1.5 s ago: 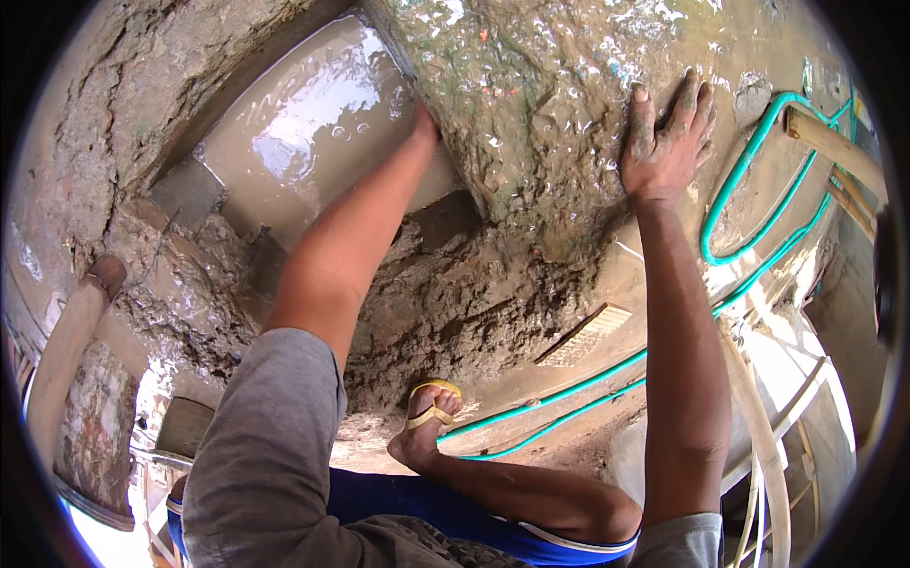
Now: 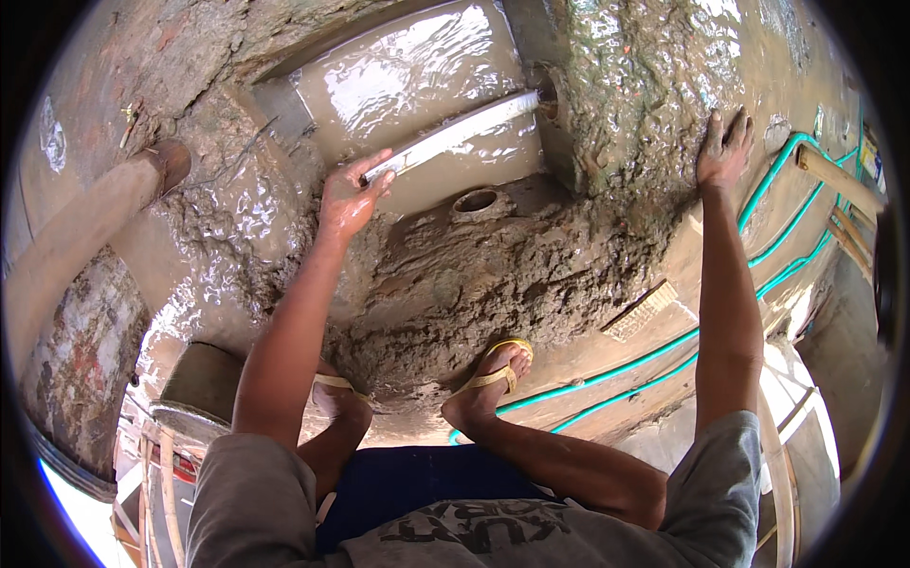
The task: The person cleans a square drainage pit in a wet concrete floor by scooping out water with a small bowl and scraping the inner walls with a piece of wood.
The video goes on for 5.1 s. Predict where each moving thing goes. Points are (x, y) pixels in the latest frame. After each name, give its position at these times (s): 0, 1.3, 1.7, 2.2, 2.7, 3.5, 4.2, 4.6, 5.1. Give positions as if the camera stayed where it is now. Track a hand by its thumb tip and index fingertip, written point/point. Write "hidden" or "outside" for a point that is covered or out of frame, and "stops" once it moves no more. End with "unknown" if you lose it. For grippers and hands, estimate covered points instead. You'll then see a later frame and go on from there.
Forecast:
long silver metal bar: (452, 135) (512, 108) (517, 110) (498, 112) (515, 112) (518, 105) (255, 337) (161, 421) (221, 434)
small muddy gray bucket: (198, 390) (198, 390) (198, 390) (198, 390) (198, 390) (198, 390) (198, 390) (198, 390) (210, 414)
left hand: (394, 173)/(390, 150) (503, 126)/(493, 110) (500, 127)/(493, 110) (458, 145)/(445, 130) (490, 134)/(487, 117) (509, 107)/(494, 104) (209, 407)/(190, 377) (207, 506)/(192, 495) (258, 425)/(257, 416)

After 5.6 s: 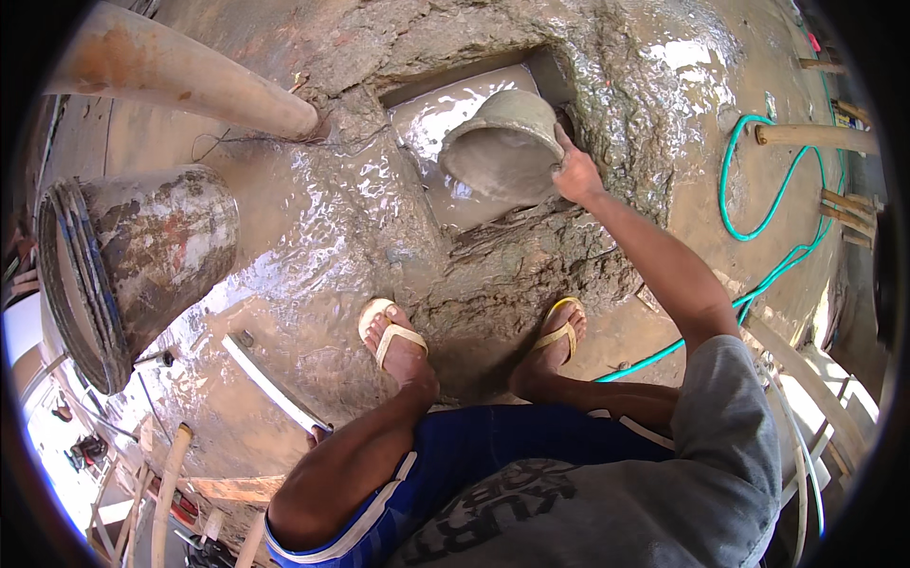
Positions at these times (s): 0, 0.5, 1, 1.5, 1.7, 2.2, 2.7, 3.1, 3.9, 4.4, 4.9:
long silver metal bar: (274, 390) (279, 396) (280, 389) (278, 373) (280, 365) (277, 375) (289, 363) (287, 359) (288, 365) (294, 359) (295, 358)
small muddy gray bucket: (502, 148) (509, 98) (515, 101) (509, 100) (512, 97) (501, 102) (513, 87) (512, 87) (506, 120) (529, 154) outside
left hand: (312, 423)/(315, 417) (328, 433)/(323, 429) (333, 421)/(329, 418) (388, 349)/(378, 341) (398, 331)/(388, 324) (392, 338)/(378, 329) (324, 409)/(306, 402) (400, 334)/(386, 315) (346, 397)/(340, 393) (346, 386)/(336, 384) (347, 389)/(335, 389)
right hand: (559, 170)/(558, 122) (556, 131)/(544, 88) (555, 133)/(558, 106) (557, 126)/(556, 89) (558, 127)/(563, 97) (550, 132)/(548, 138) (532, 102)/(542, 88) (539, 95)/(523, 81) (546, 141)/(520, 109) (575, 144)/(552, 119) outside

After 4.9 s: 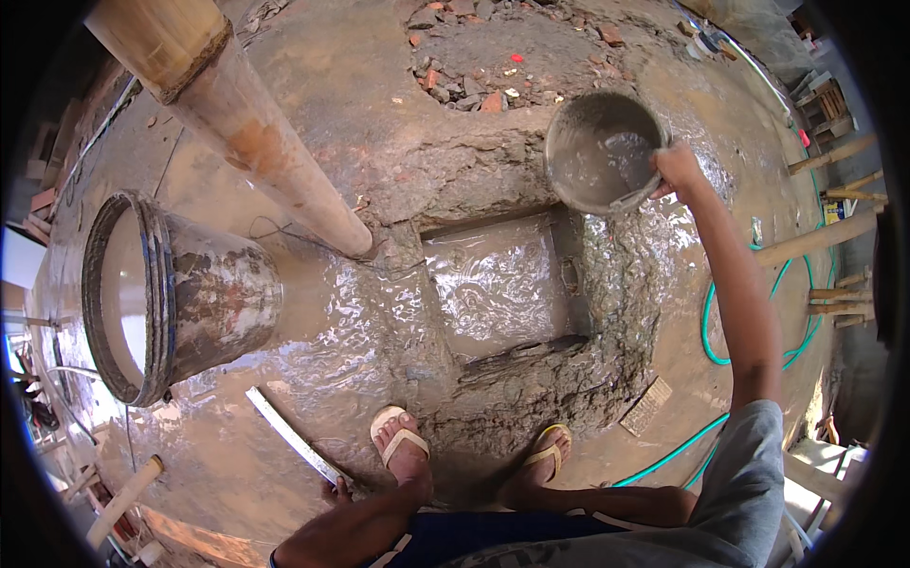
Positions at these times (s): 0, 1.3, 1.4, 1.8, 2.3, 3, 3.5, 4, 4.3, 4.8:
small muddy gray bucket: (606, 153) (524, 251) (534, 245) (507, 285) (564, 227) (518, 254) (489, 270) (482, 279) (497, 309) (610, 183)
left hand: (338, 479)/(326, 477) (324, 471)/(299, 455) (326, 472)/(302, 456) (328, 462)/(304, 448) (332, 463)/(310, 448) (335, 478)/(312, 465) (327, 469)/(306, 451) (338, 473)/(319, 456) unknown
right hand: (650, 157)/(650, 163) (551, 285)/(535, 253) (552, 277)/(543, 244) (530, 311)/(509, 282) (621, 230)/(620, 224) (619, 23)/outside (533, 292)/(497, 274) (525, 298)/(491, 278) (540, 309)/(516, 293) (663, 185)/(660, 184)

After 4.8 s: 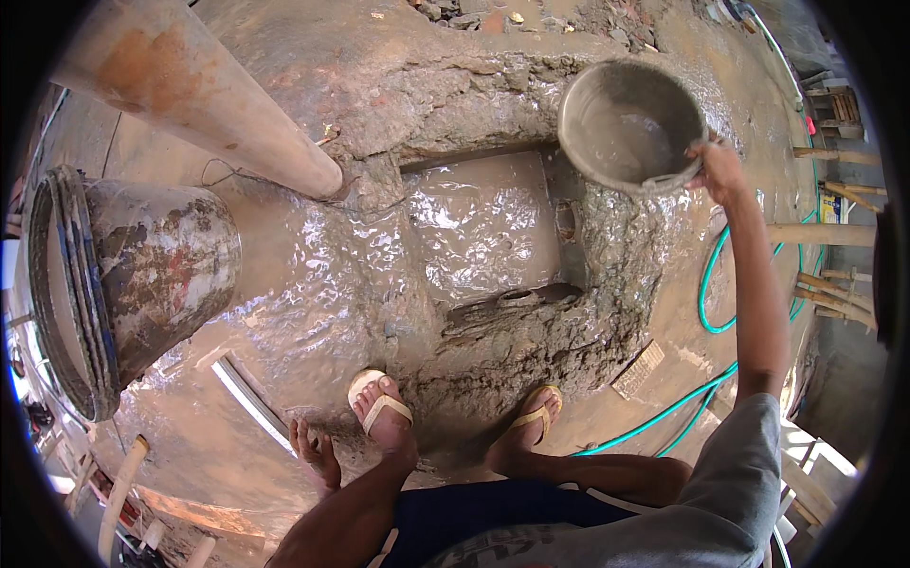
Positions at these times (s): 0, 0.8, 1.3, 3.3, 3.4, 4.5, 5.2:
small muddy gray bucket: (631, 128) outside (523, 196) (696, 34) (675, 46) (492, 252) (615, 28)
left hand: (326, 438)/(302, 421) (320, 453)/(299, 439) (316, 443)/(297, 424) (318, 442)/(300, 426) (317, 441)/(299, 425) (326, 430)/(311, 410) (322, 441)/(304, 424)
right hand: (692, 142)/(687, 140) outside (553, 231)/(547, 186) (688, 4)/outside (686, 36)/(733, 12) (536, 262)/(516, 228) (672, 27)/(671, 7)

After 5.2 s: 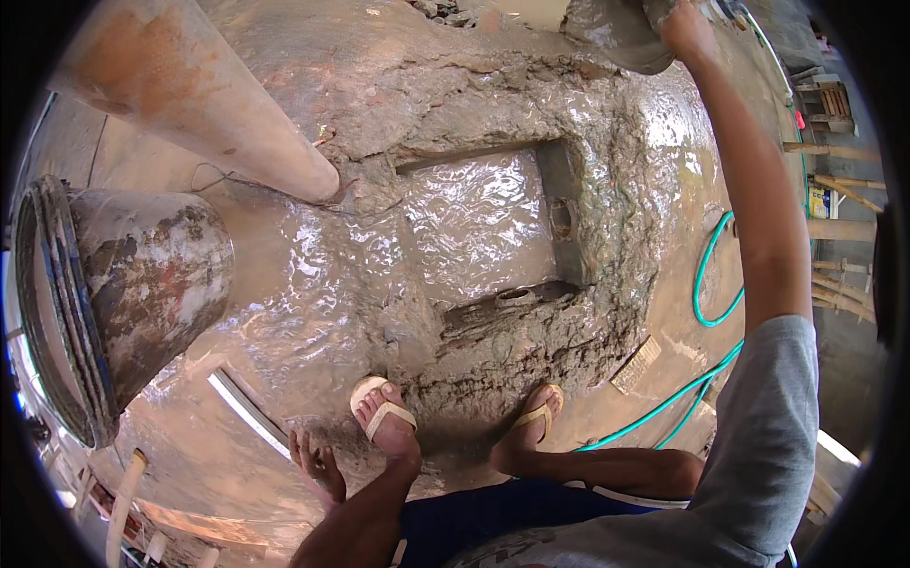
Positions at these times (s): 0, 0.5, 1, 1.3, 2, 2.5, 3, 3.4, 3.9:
small muddy gray bucket: (620, 30) (709, 25) (543, 196) (514, 210) (537, 242) (633, 30) (586, 125) (545, 200) (521, 208)
right hand: (678, 31)/(677, 11) (733, 39)/outside (535, 237)/(560, 196) (508, 258)/(529, 217) (593, 242)/(596, 221) (680, 31)/(689, 22) unknown

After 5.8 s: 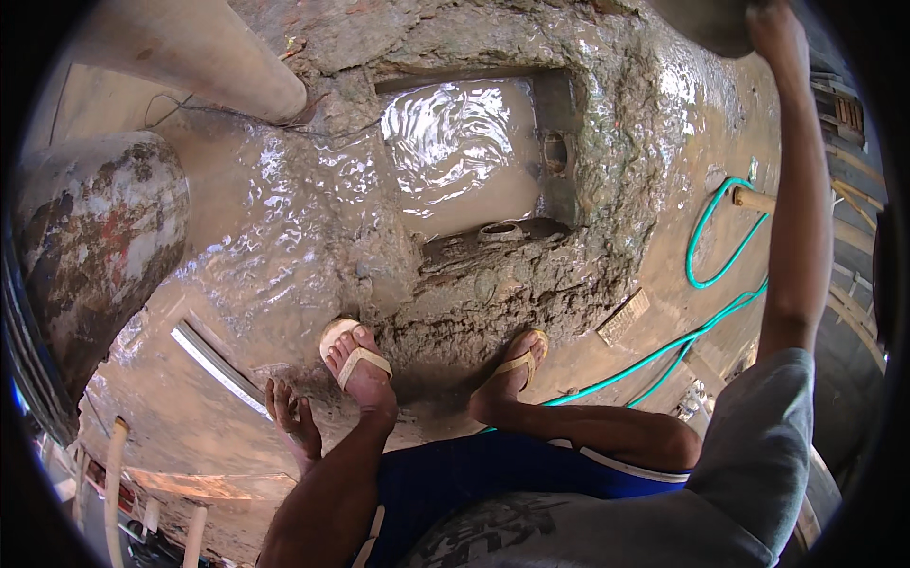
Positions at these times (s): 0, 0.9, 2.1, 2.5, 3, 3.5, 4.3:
small muddy gray bucket: (707, 23) (446, 155) hidden outside (502, 130) (450, 174) outside
right hand: (754, 5)/(768, 5) (497, 199)/(469, 154) unknown

